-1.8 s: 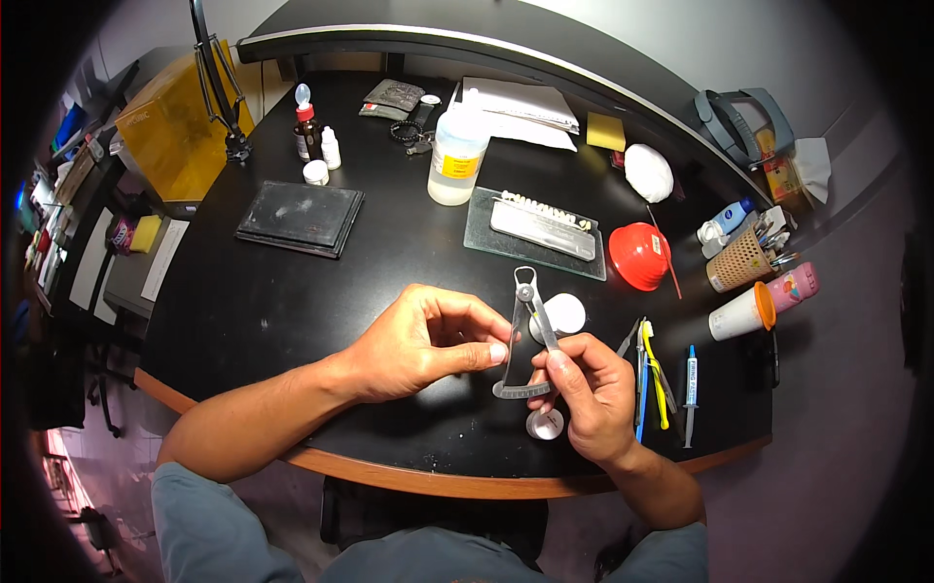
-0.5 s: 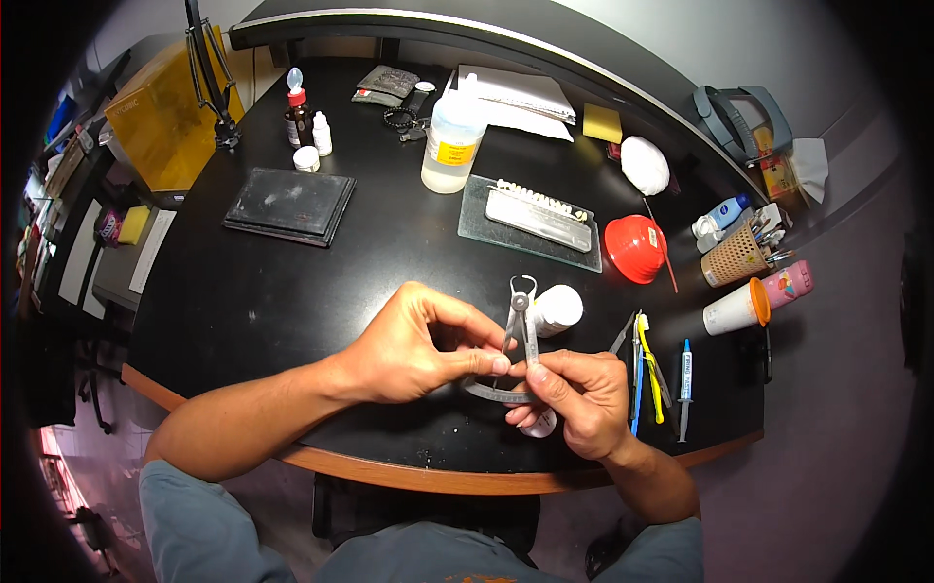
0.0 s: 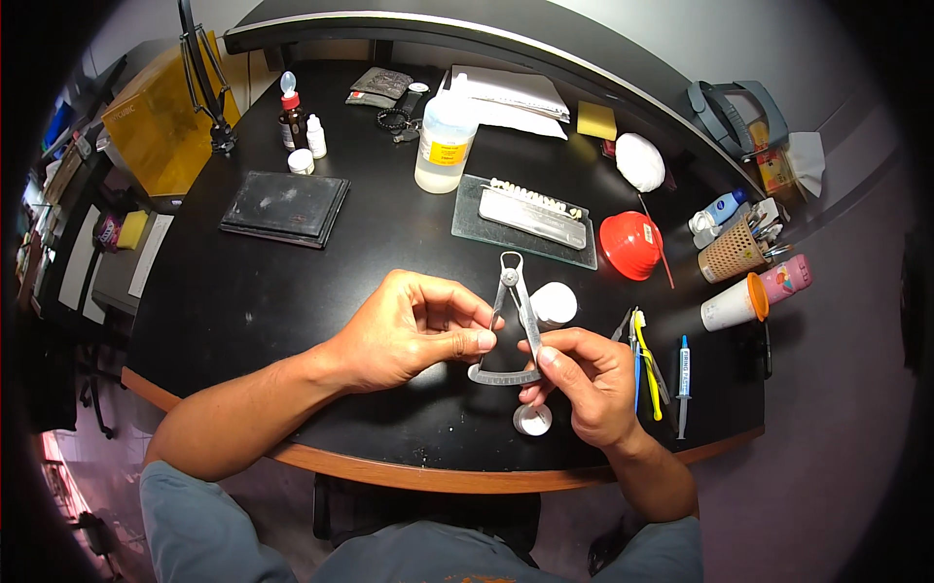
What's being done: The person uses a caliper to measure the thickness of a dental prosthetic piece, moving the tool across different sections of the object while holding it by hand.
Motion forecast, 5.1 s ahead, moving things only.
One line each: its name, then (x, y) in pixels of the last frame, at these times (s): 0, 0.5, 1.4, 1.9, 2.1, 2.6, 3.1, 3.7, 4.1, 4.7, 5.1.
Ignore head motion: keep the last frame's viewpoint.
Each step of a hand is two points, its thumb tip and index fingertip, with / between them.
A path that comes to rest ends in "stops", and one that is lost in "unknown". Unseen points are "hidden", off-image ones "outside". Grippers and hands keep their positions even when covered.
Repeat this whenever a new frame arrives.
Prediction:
metal dental caliper: (511, 315) (509, 328) (500, 337) (502, 335) (500, 337) (505, 338) (505, 339) (504, 334) (498, 342) stops
left hand: (491, 344)/(495, 332) (492, 363)/(489, 346) (500, 371)/(491, 357) (501, 369)/(492, 355) (500, 371)/(492, 358) (501, 372)/(494, 359) (500, 376)/(490, 361) (489, 373)/(483, 358) (495, 377)/(479, 365) (491, 373)/(483, 358) unknown
right hand: (544, 353)/(521, 350) (533, 367)/(513, 364) (514, 376)/(498, 379) stops

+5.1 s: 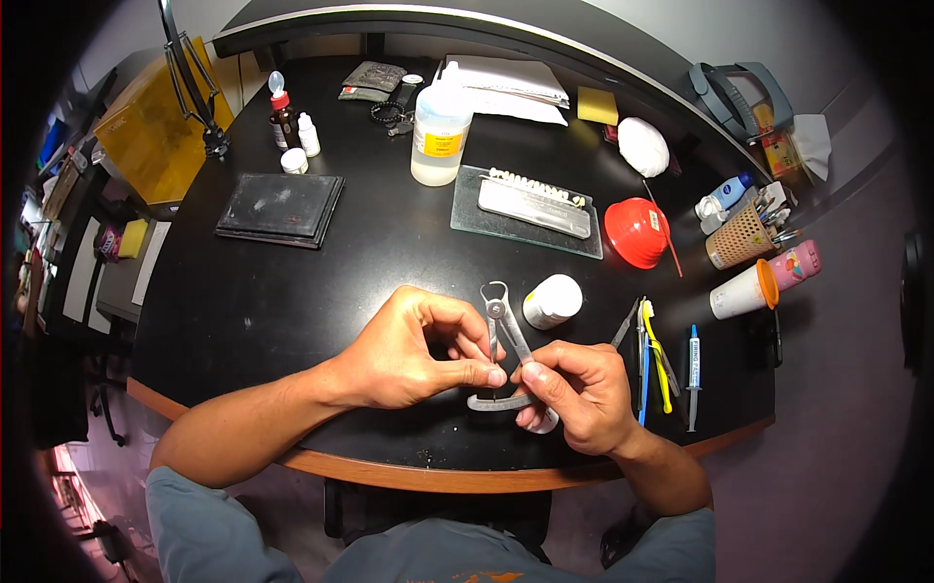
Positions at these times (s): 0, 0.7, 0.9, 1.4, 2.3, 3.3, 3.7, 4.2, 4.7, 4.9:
metal dental caliper: (505, 344) (495, 369) (493, 369) (493, 364) (508, 338) (512, 336) (508, 344) (512, 341) (512, 353) (511, 363)
right hand: (527, 370)/(516, 383) (511, 394)/(494, 410) (511, 395)/(492, 407) (511, 391)/(496, 398) (530, 365)/(526, 374) (537, 359)/(527, 371) (529, 372)/(530, 375) (544, 353)/(530, 373) (547, 356)/(544, 386) (545, 358)/(545, 390)

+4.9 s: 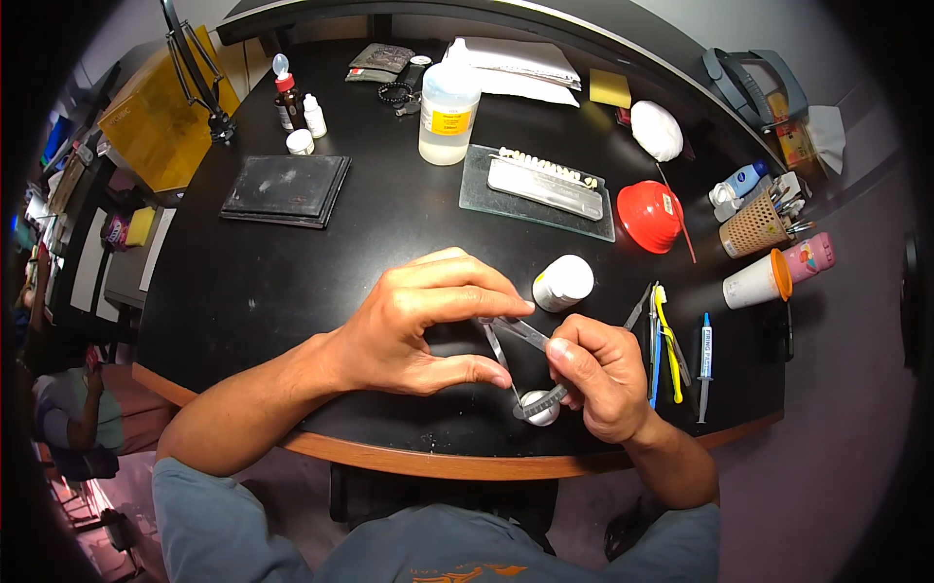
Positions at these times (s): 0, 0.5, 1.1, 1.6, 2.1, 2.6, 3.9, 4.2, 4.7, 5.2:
metal dental caliper: (518, 345) (508, 346) (513, 344) (518, 345) (512, 344) (513, 341) (498, 337) (491, 333) (478, 327) (486, 320)
left hand: (503, 382)/(527, 306) (495, 372)/(501, 325) (500, 362)/(500, 320) (499, 376)/(503, 321) (496, 367)/(499, 318) (497, 359)/(498, 316) (483, 366)/(488, 310) (481, 374)/(478, 307) (477, 361)/(474, 301) (481, 364)/(468, 292)
right hand: (554, 342)/(553, 375) (547, 343)/(518, 365) (545, 365)/(508, 329) (532, 369)/(515, 338) (516, 377)/(511, 336) (511, 383)/(510, 334) unknown

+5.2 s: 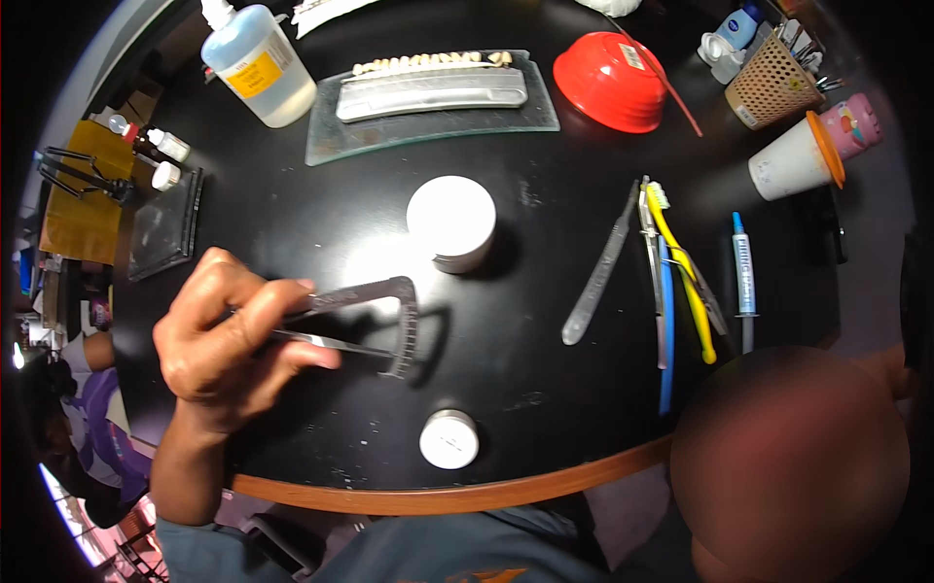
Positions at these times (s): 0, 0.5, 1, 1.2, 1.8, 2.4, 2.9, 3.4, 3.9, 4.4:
metal dental caliper: (333, 312) (344, 313) (331, 315) (325, 341) (356, 318) (354, 318) (333, 289) (320, 280) (321, 288) (311, 324)
left hand: (341, 375)/(292, 283) (345, 358)/(312, 280) (334, 347)/(302, 285) (353, 379)/(316, 309) (331, 343)/(334, 254) (323, 337)/(331, 263) (304, 308)/(322, 293) (283, 289)/(302, 279) (285, 293)/(303, 290) (284, 286)/(310, 290)

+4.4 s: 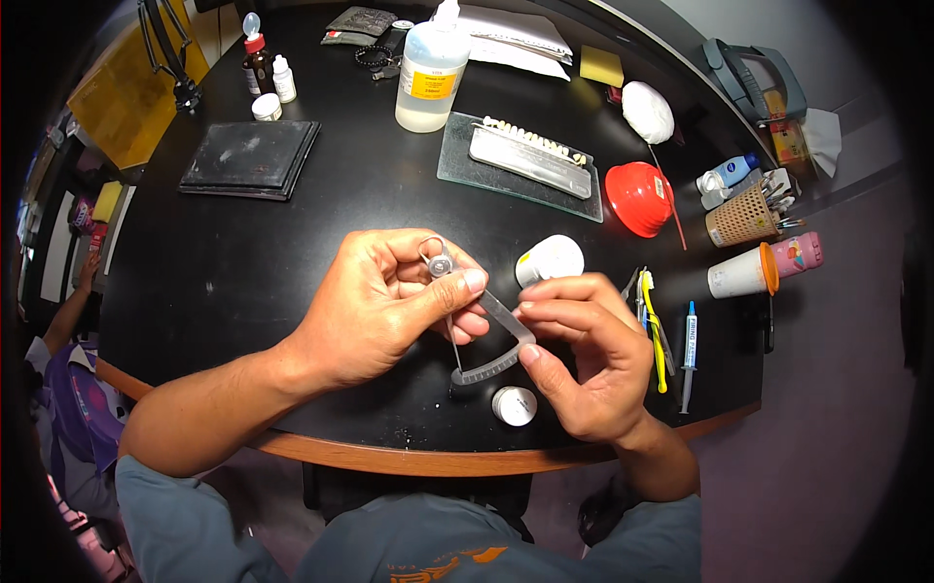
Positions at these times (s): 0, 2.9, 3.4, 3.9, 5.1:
right hand: (524, 350)/(522, 310) (530, 358)/(543, 323) stops

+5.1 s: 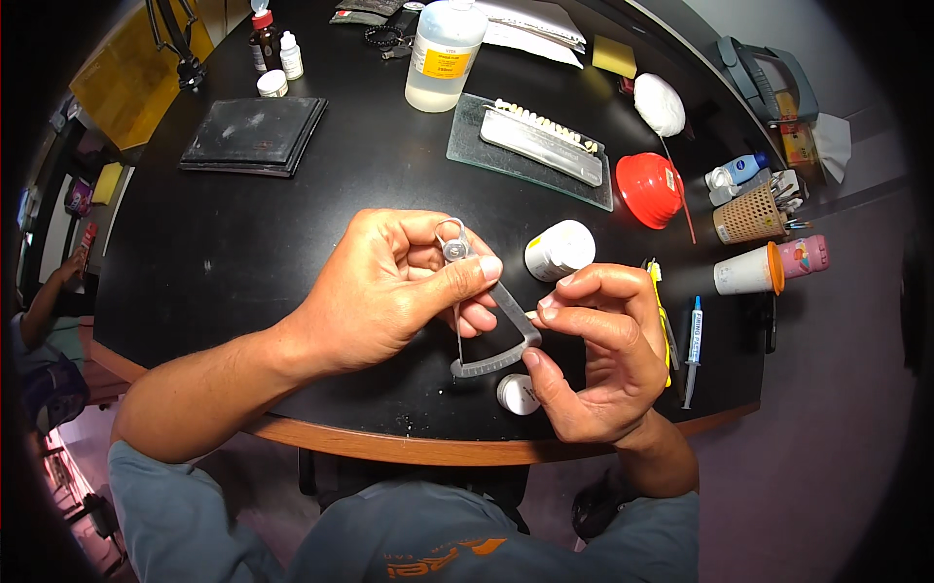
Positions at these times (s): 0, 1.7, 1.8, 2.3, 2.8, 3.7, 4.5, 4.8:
metal dental caliper: (483, 299) (484, 302) (484, 302) (512, 289) (517, 303) (682, 236) (698, 230) (694, 226)
right hand: (535, 346)/(546, 311) (534, 347)/(545, 311) (533, 346)/(545, 310) (553, 316)/(540, 290) (535, 331)/(530, 309) (692, 227)/(682, 195) (697, 215)/(694, 208) (694, 213)/(691, 208)

